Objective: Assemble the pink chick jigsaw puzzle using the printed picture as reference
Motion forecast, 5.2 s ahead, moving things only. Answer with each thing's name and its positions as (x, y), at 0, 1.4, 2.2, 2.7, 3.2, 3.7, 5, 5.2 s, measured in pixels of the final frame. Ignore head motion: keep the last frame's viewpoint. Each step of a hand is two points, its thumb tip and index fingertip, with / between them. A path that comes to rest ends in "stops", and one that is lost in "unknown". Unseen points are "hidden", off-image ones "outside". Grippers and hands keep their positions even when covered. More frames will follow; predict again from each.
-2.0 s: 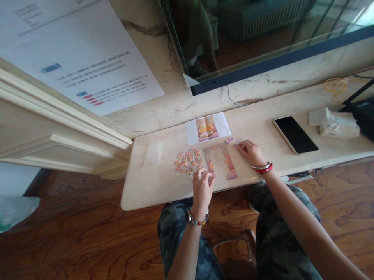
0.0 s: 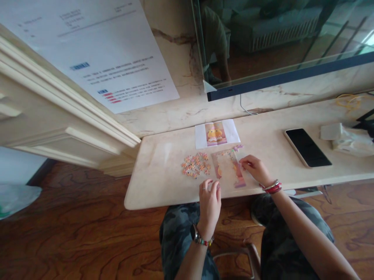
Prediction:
purple puzzle edge piece: (218, 183) (225, 184) (225, 186) stops
left hand: (219, 190)/(221, 184) (225, 187)/(225, 187) (222, 190)/(225, 185) (221, 190)/(223, 186) (223, 189)/(224, 188) (225, 189)/(225, 188) (226, 189)/(226, 185) (225, 192)/(228, 187)
right hand: (243, 164)/(240, 164) (245, 150)/(242, 146) (238, 186)/(236, 184) (234, 188)/(234, 187) (236, 190)/(234, 189) (238, 192)/(233, 187) (235, 193)/(228, 189) (236, 192)/(227, 187)

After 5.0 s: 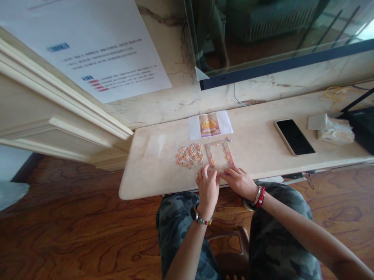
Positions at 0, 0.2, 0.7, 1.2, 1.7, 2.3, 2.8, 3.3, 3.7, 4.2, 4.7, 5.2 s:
purple puzzle corner piece: (228, 140) (228, 140) (231, 138) (234, 142) (236, 146) (214, 172) (213, 172) (214, 174) stops
left hand: (218, 177)/(218, 173) (217, 179)/(220, 175) (213, 174)/(217, 171) (207, 178)/(207, 172) (207, 177)/(206, 175) (208, 178)/(209, 171) (211, 178)/(212, 172) (212, 177)/(211, 175) (211, 177)/(211, 174) (211, 177)/(211, 175) (211, 178)/(208, 172) (206, 177)/(204, 176)
right hand: (227, 180)/(220, 176) (227, 179)/(219, 175) (232, 140)/(233, 137) (235, 143)/(235, 142) (236, 149)/(236, 148) (216, 172)/(213, 172) (218, 171)/(213, 169) (221, 179)/(216, 178) stops

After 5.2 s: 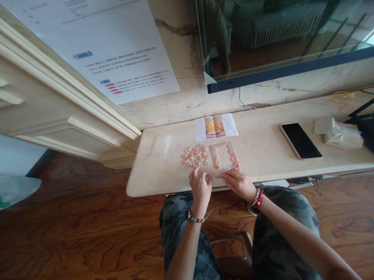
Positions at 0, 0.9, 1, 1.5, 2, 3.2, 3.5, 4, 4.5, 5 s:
left hand: (210, 178)/(209, 177) (214, 174)/(214, 172) (215, 173)/(216, 171) (214, 174)/(216, 172) (214, 175)/(216, 172) (213, 175)/(215, 172) (214, 175)/(215, 172) (215, 174)/(214, 173) (217, 178)/(217, 176) (217, 181)/(218, 175)
right hand: (227, 181)/(222, 177) (230, 181)/(225, 178) (230, 181)/(225, 177) (230, 180)/(225, 178) (230, 180)/(225, 177) (224, 182)/(219, 178) (224, 182)/(219, 177) (223, 182)/(217, 177) (231, 177)/(226, 167) (233, 175)/(229, 165)

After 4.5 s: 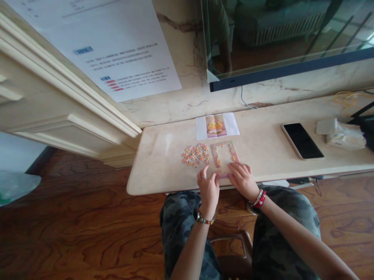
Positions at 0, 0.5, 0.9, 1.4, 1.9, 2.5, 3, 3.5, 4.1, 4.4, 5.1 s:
left hand: (218, 177)/(218, 175) (217, 180)/(219, 174) (203, 172)/(204, 165) (185, 149)/(186, 146) (185, 157)/(186, 154) (190, 157)/(190, 154) (181, 156)/(181, 154) (180, 158)/(179, 155) (182, 159)/(184, 156) (177, 155)/(178, 153) (178, 163)/(179, 158)
right hand: (231, 176)/(227, 166) (233, 174)/(230, 164) (234, 173)/(232, 161) (228, 152)/(224, 148) (241, 148)/(237, 146) (239, 146)/(236, 144) (215, 149)/(215, 147) (208, 150)/(210, 153) (211, 151)/(210, 151) (209, 149)/(207, 146) (198, 148)/(197, 147)

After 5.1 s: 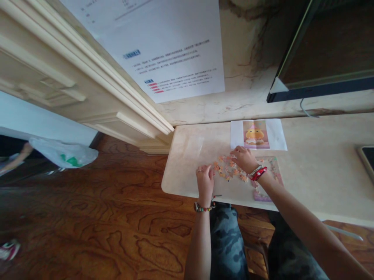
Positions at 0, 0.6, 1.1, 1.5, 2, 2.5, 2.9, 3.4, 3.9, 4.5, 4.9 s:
printed chick reference picture: (257, 134) (257, 134) (257, 134) (257, 134) (257, 134) (267, 132) (266, 132) (257, 133) stops
left hand: (211, 171)/(213, 166) (211, 175)/(212, 170) (206, 179)/(207, 174) (211, 177)/(211, 175) (225, 178)/(226, 171) (231, 179)/(234, 171) (230, 179)/(232, 172) (232, 181)/(234, 175) (227, 184)/(226, 177) (228, 190)/(230, 181) (226, 188)/(227, 177)
right hand: (233, 158)/(232, 156) (226, 158)/(223, 156) (228, 158)/(225, 158) (236, 157)/(233, 156) (268, 152)/(262, 148) (272, 148)/(266, 144) (270, 146)/(264, 144) (261, 147)/(253, 145) (244, 180)/(242, 176) (245, 185)/(242, 180) (250, 185)/(244, 180)

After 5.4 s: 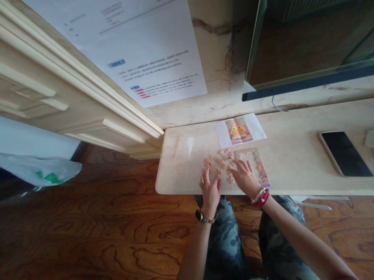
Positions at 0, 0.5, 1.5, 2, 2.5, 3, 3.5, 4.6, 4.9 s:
small pink puzzle piece: hidden hidden hidden hidden hidden (204, 162) (249, 176) (244, 177) (244, 177)
left hand: (219, 181)/(220, 172) (209, 178)/(208, 170) (205, 173)/(205, 166) (202, 174)/(202, 167) (204, 174)/(202, 165) (203, 178)/(201, 169) (233, 190)/(236, 180) (242, 193)/(247, 182) (245, 196)/(246, 182)
right hand: (235, 173)/(228, 169) (235, 168)/(229, 163) (229, 161)/(228, 161) (229, 162)/(227, 160) (215, 163)/(213, 163) (207, 163)/(207, 163) (251, 177)/(252, 176) (246, 176)/(245, 178) (246, 177)/(245, 179)

